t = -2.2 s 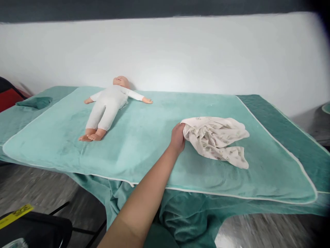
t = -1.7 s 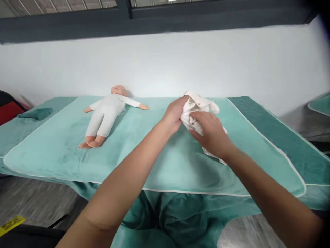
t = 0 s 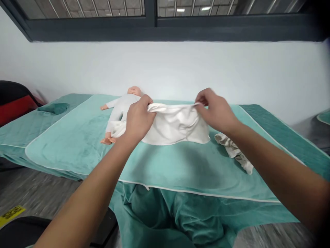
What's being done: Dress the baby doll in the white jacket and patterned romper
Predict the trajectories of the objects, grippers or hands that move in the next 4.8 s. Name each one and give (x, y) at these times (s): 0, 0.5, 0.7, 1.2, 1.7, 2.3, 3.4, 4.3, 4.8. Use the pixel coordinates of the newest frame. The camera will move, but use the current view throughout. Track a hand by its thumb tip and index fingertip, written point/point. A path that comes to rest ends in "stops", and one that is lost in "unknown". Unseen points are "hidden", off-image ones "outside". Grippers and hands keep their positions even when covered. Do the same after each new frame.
white baby jacket: (173, 124) (169, 129) (173, 122) (178, 122) (179, 130) (174, 139) (174, 130) (175, 128) (175, 127)
left hand: (152, 109)/(152, 109) (156, 111)/(154, 108) (143, 108)/(146, 102) (132, 107)/(137, 95) (129, 116)/(136, 106) (158, 125)/(162, 123) (170, 121)/(170, 117) (178, 138)/(174, 141) (175, 136)/(172, 141)
right hand: (198, 105)/(195, 100) (185, 107)/(178, 106) (202, 106)/(192, 101) (217, 112)/(207, 101) (222, 118)/(214, 112) (186, 128)/(180, 126) (180, 119)/(175, 117) (203, 121)/(203, 124) (202, 120)/(204, 124)

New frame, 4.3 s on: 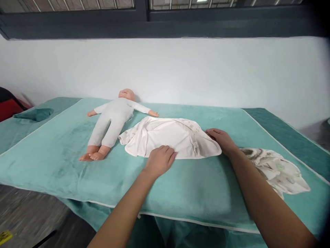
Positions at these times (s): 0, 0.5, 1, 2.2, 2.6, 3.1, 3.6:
left hand: (176, 153)/(172, 156) (173, 151)/(169, 156) (171, 149)/(168, 155) (170, 148)/(167, 154) (170, 148)/(167, 154) (167, 147)/(165, 152) (155, 150)/(156, 154)
right hand: (206, 131)/(205, 134) (204, 129)/(207, 134) (224, 120)/(222, 122) (216, 129)/(218, 124) (222, 129)/(222, 122) (217, 131)/(213, 128) (186, 148)/(181, 143)

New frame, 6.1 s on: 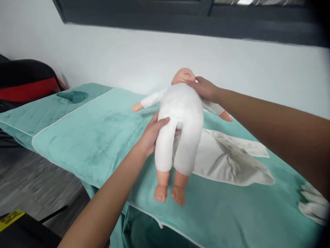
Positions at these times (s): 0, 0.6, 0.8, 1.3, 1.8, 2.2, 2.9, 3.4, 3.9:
baby doll: (180, 112) (212, 142) (214, 145) (211, 148) (213, 147) (211, 144) (213, 146) (215, 143) (220, 153)
white baby jacket: (224, 158) (224, 158) (224, 158) (179, 151) (176, 150) (173, 150) (178, 143) (176, 145) (184, 143)
left hand: (171, 118)/(168, 107) (210, 150)/(196, 135) (210, 150)/(194, 137) (186, 140)/(187, 135) (171, 126)/(170, 127) (179, 126)/(178, 129) (195, 124)/(194, 127) (199, 120)/(199, 123) (243, 135)/(239, 136)
right hand: (186, 82)/(191, 81) (218, 115)/(220, 112) (199, 116)/(197, 112) (186, 121)/(186, 119) (188, 127)/(187, 124) (187, 130)/(188, 131) (217, 126)/(214, 120) (229, 131)/(228, 128) (221, 136)/(218, 128)

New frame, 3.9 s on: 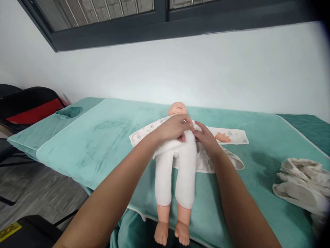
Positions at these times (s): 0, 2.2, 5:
baby doll: (177, 146) (173, 138) (173, 145)
white baby jacket: (173, 141) (206, 148) (173, 142)
left hand: (194, 127)/(193, 128) (195, 128)/(197, 120) unknown
right hand: (191, 130)/(193, 122) (227, 127)/(217, 122) (212, 152)/(209, 148)

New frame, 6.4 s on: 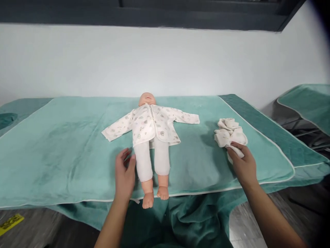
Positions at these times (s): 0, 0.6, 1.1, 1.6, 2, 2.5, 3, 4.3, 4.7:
baby doll: (151, 130) (149, 126) (147, 121) stops
patterned romper pants: (231, 136) (179, 131) (173, 132) (150, 172) (130, 185) (115, 170) (90, 206) (105, 225) (118, 191)
left hand: (132, 155)/(128, 150) (145, 137)/(138, 127) (138, 133)/(134, 128) (143, 142)/(156, 141) (126, 154)/(116, 134) (118, 149)/(119, 137) (100, 165)/(87, 139) (111, 140)/(124, 129) (118, 157)/(127, 136)
right hand: (228, 148)/(229, 145) (170, 130)/(170, 129) (180, 125)/(184, 131) (153, 189)/(155, 191) (147, 179)/(149, 192) (129, 129)/(133, 132) (104, 153)/(119, 144) (113, 185)/(123, 165) (119, 137)/(126, 138)

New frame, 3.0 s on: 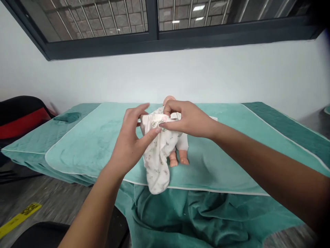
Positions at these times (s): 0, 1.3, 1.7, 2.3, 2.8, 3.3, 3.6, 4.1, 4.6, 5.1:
patterned romper pants: (159, 146) (167, 155) (167, 147) (174, 156) (184, 171) (187, 163) (180, 151) (178, 145) (175, 135) (174, 138)
left hand: (160, 131)/(153, 117) (165, 119)/(166, 117) (163, 132)/(166, 123) (168, 142)/(172, 136) (183, 158)/(185, 158) (193, 156)/(191, 154) (179, 134)/(180, 132) (176, 129)/(173, 132) (175, 129)/(173, 129) (169, 125)/(169, 128)
right hand: (161, 125)/(168, 122) (168, 140)/(169, 135) (168, 119)/(167, 122) (177, 123)/(169, 127) (191, 158)/(193, 160) (193, 143)/(195, 145) (192, 140)/(191, 136) (190, 133)/(188, 126) (174, 127)/(177, 127) (174, 138)/(173, 140)

